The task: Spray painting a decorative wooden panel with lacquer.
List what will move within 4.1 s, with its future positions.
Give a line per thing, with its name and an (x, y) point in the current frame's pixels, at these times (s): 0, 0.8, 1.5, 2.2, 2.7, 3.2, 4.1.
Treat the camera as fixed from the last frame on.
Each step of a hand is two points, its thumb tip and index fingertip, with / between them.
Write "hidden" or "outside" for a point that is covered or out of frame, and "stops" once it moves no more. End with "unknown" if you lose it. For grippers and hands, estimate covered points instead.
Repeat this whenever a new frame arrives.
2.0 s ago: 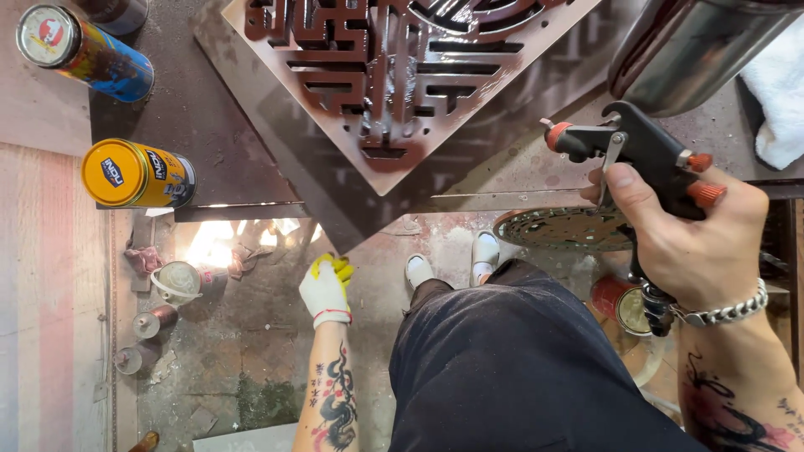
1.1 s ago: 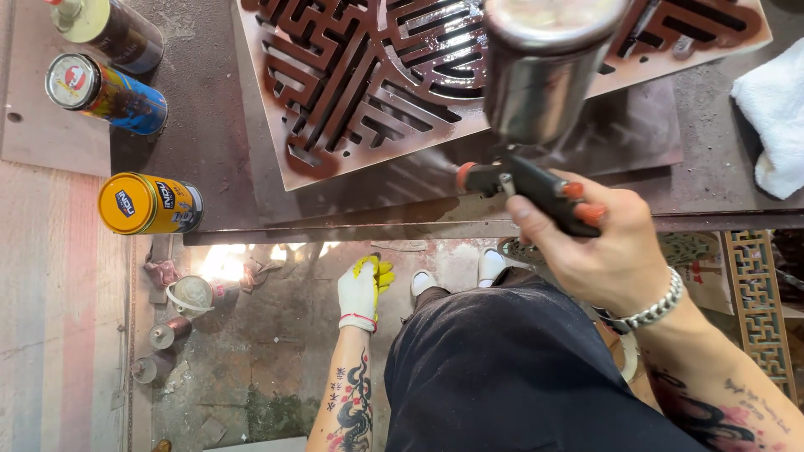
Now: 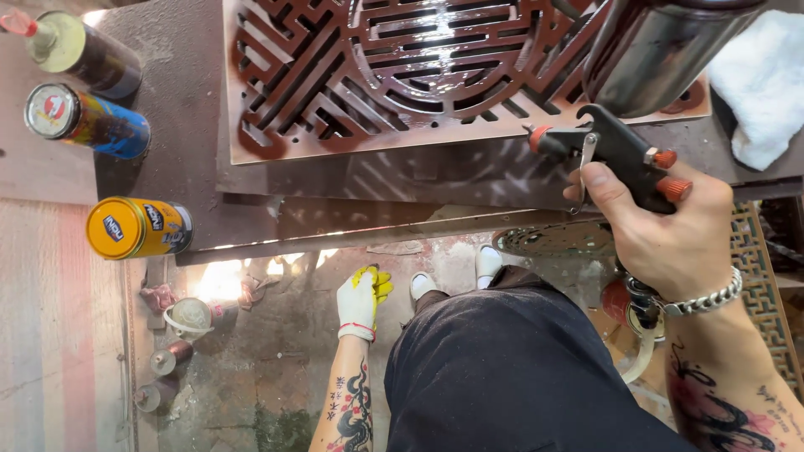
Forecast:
spray gun with metal cup: (612, 132) (596, 152) (639, 144) (651, 146) (662, 141) (694, 102) (664, 63)
carved wooden lattice panel: (440, 31) (440, 31) (440, 31) (445, 39) (450, 38) (450, 26) (444, 16)
dark paint-stained support board: (427, 176) (427, 176) (427, 176) (419, 172) (423, 170) (456, 170) (464, 156)
left hand: (370, 274)/(376, 266) (373, 273)/(379, 267) (378, 271)/(384, 264) (264, 196)/(238, 181) (269, 194)/(241, 161) (291, 240)/(268, 205) (322, 266)/(297, 240)
right hand: (587, 171)/(593, 167) (573, 192)/(582, 187) (613, 187)/(620, 178) (622, 185)/(627, 184) (633, 179)/(640, 179) (657, 130)/(666, 134) (632, 97)/(633, 111)

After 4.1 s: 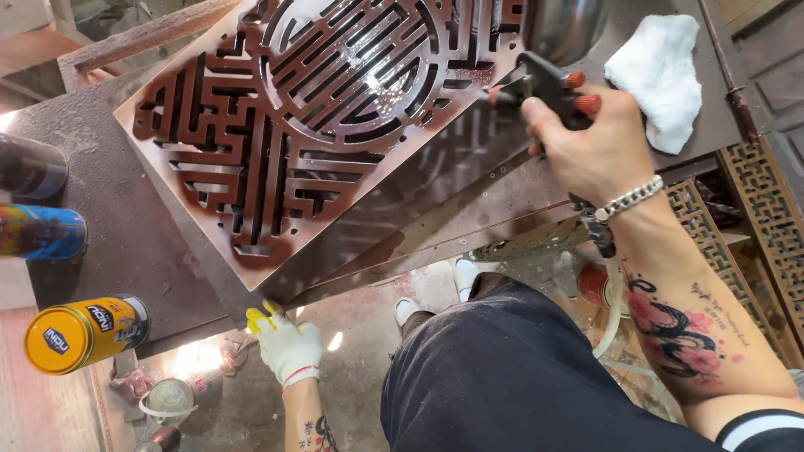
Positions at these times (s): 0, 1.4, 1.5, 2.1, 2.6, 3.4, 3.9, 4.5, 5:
spray gun with metal cup: (548, 78) (617, 22) (626, 23) (718, 112) (681, 93) (619, 23) (616, 8) (635, 3) outside
carved wooden lattice panel: (354, 69) (354, 65) (359, 69) (384, 80) (383, 81) (385, 64) stops
dark paint-stained support board: (408, 188) (435, 187) (426, 192) (431, 213) (418, 209) stops
left hand: (301, 327)/(269, 308) (289, 326)/(252, 302) (286, 312)/(248, 302) (427, 246)/(439, 249) (426, 232)/(439, 240) (367, 365)/(373, 374) (360, 325)/(366, 326) (365, 327)/(377, 336) (358, 328)/(367, 337)
right hand: (532, 111)/(537, 122) (595, 53)/(592, 63) (602, 62)/(600, 61) (678, 199)/(671, 172) (659, 138)/(646, 117) (593, 61)/(598, 63) (592, 41)/(602, 39) (607, 42)/(611, 54) (637, 7)/(628, 31)

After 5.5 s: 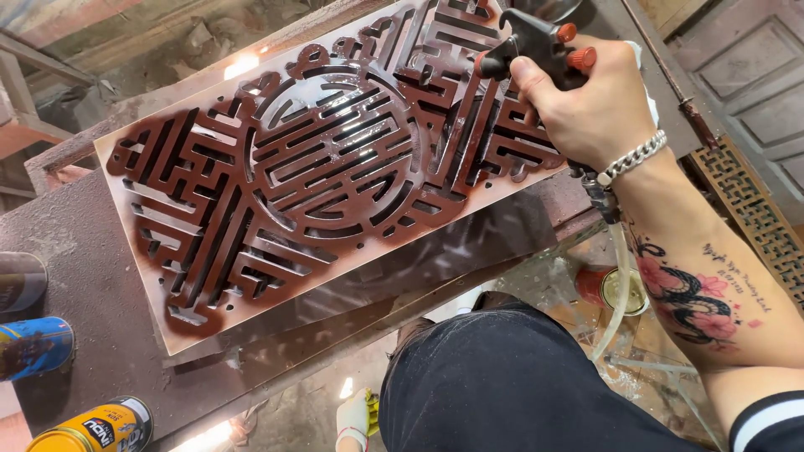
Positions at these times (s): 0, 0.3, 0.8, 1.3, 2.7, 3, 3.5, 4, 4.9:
spray gun with metal cup: (535, 35) (531, 29) (538, 37) (563, 25) (605, 151) (522, 124) (397, 91) (439, 63) (501, 159)
carved wooden lattice panel: (333, 154) (333, 154) (333, 154) (333, 154) (327, 178) (324, 178) (330, 170) (340, 165) (340, 165)
dark paint-stained support board: (389, 279) (389, 279) (389, 279) (389, 279) (385, 291) (381, 296) (387, 291) stops
left hand: (365, 391)/(376, 399) (367, 394)/(377, 401) (368, 395)/(376, 400) (369, 397)/(381, 404) (357, 338)/(378, 341) (357, 340)/(377, 340) (356, 348)/(377, 346) (356, 347)/(377, 344) (356, 340)/(374, 340)
right hand: (521, 68)/(530, 92) (520, 63)/(521, 78) (521, 74)/(523, 86) (544, 59)/(542, 74) (596, 189)/(586, 187) (509, 169)/(516, 147) (388, 121)/(397, 117) (438, 92)/(451, 98) (497, 200)/(505, 193)

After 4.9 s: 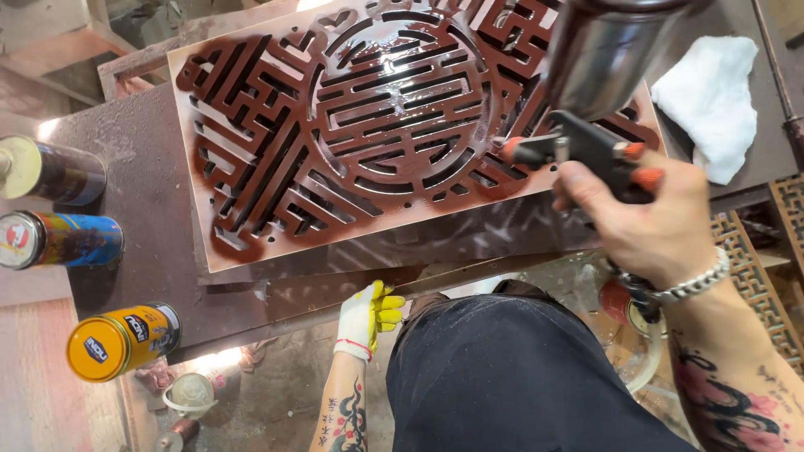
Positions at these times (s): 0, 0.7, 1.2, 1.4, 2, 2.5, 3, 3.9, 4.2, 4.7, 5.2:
spray gun with metal cup: (588, 132) (616, 135) (598, 134) (591, 131) (613, 125) (515, 141) (504, 141) (631, 145) (620, 148) (556, 154) (558, 160)
carved wooden lattice panel: (400, 105) (400, 105) (400, 105) (400, 105) (400, 105) (400, 105) (400, 105) (394, 102) (381, 107) (389, 100) (394, 105)
left hand: (373, 285)/(390, 290) (378, 287)/(395, 292) (379, 287)/(397, 292) (378, 288)/(395, 292) (378, 290)/(395, 295) (378, 288)/(396, 292) (375, 289)/(393, 293) (385, 283)/(402, 286) (382, 275)/(400, 276) (379, 280)/(395, 283) (379, 281)/(398, 284)
right hand: (569, 176)/(578, 171) (597, 170)/(601, 183) (576, 178)/(582, 178) (572, 170)/(580, 169) (587, 164)/(598, 160) (501, 186)/(504, 184) (491, 186)/(500, 183) (609, 186)/(615, 178) (600, 188)/(605, 184) (542, 193)/(550, 194) (544, 201)/(552, 198)

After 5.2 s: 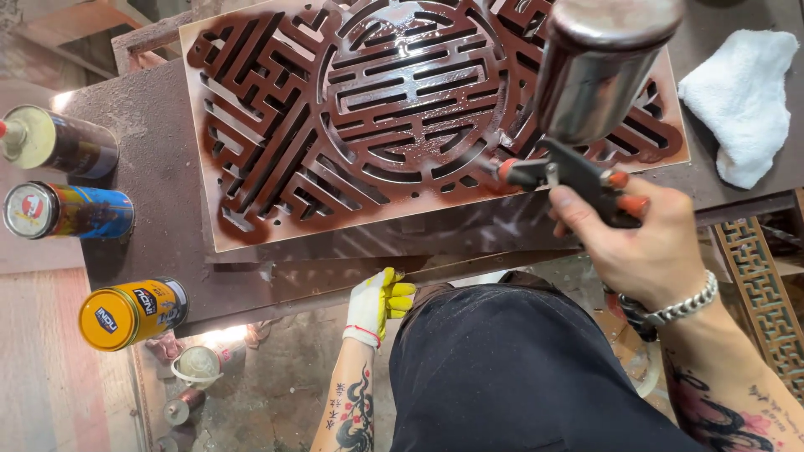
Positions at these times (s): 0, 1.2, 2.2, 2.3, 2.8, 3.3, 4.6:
spray gun with metal cup: (578, 161) (670, 143) (646, 202) (643, 208) (628, 221) (508, 281) (470, 311)
carved wooden lattice panel: (411, 94) (388, 104) (367, 171) (366, 170) (353, 222) (308, 274) (308, 274)
dark paint-stained support board: (415, 236) (407, 248) (331, 290) (325, 291) (285, 313) (197, 390) (197, 390)
left hand: (383, 271)/(402, 275) (358, 253)/(364, 253) (417, 330)/(421, 326) (408, 328)/(409, 317) (334, 353)/(342, 345) (362, 376)/(367, 365) (363, 394)/(369, 385)
right hand: (559, 203)/(568, 200) (650, 179)/(664, 179) (628, 239)/(627, 230) (629, 243)/(631, 241) (609, 256)/(610, 249) (504, 322)/(505, 299) (469, 354)/(474, 345)

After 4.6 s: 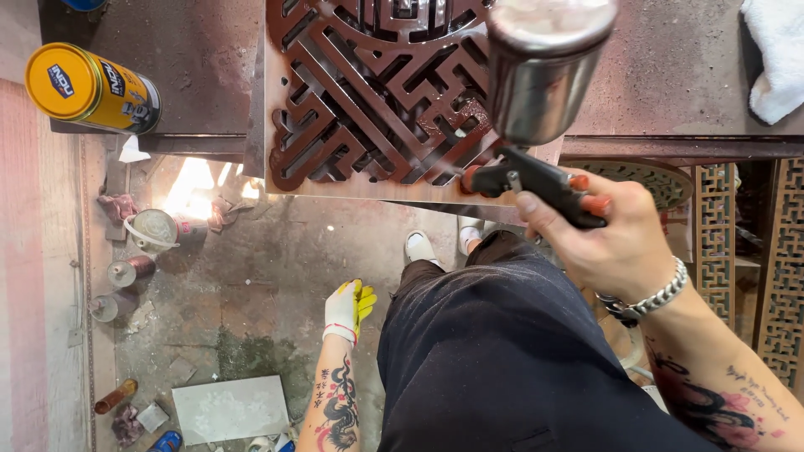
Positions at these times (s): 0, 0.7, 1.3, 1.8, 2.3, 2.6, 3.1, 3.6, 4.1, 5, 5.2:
spray gun with metal cup: (538, 166) (584, 129) (628, 121) (616, 127) (599, 111) (589, 103) (603, 120) (556, 144) (450, 160) (530, 129) (487, 158)
carved wooden lattice panel: (408, 28) (408, 28) (408, 28) (400, 11) (398, 17) (399, 27) (401, 13) (350, 36) (291, 78) (311, 83) (311, 83)
dark paint-stained support board: (255, 113) (255, 113) (255, 113) (245, 98) (274, 106) (279, 118) (255, 106) (438, 208) (405, 240) stops
left hand: (354, 285)/(360, 280) (357, 278)/(363, 273) (256, 189)/(253, 175) (258, 182)/(251, 168) (315, 212)/(309, 205) (328, 216)/(323, 207) (282, 197)/(278, 202) (410, 235)/(410, 226) (388, 249)/(395, 241) (353, 307)/(354, 302) (353, 302)/(355, 297)
right hand: (524, 210)/(528, 207) (560, 170)/(568, 160) (610, 160)/(622, 152) (597, 166)/(609, 165) (576, 153)/(586, 140) (568, 144)/(583, 144) (583, 166)/(596, 147) (535, 187)/(543, 167) (442, 202)/(448, 186) (512, 170)/(519, 162) (478, 203)/(485, 192)

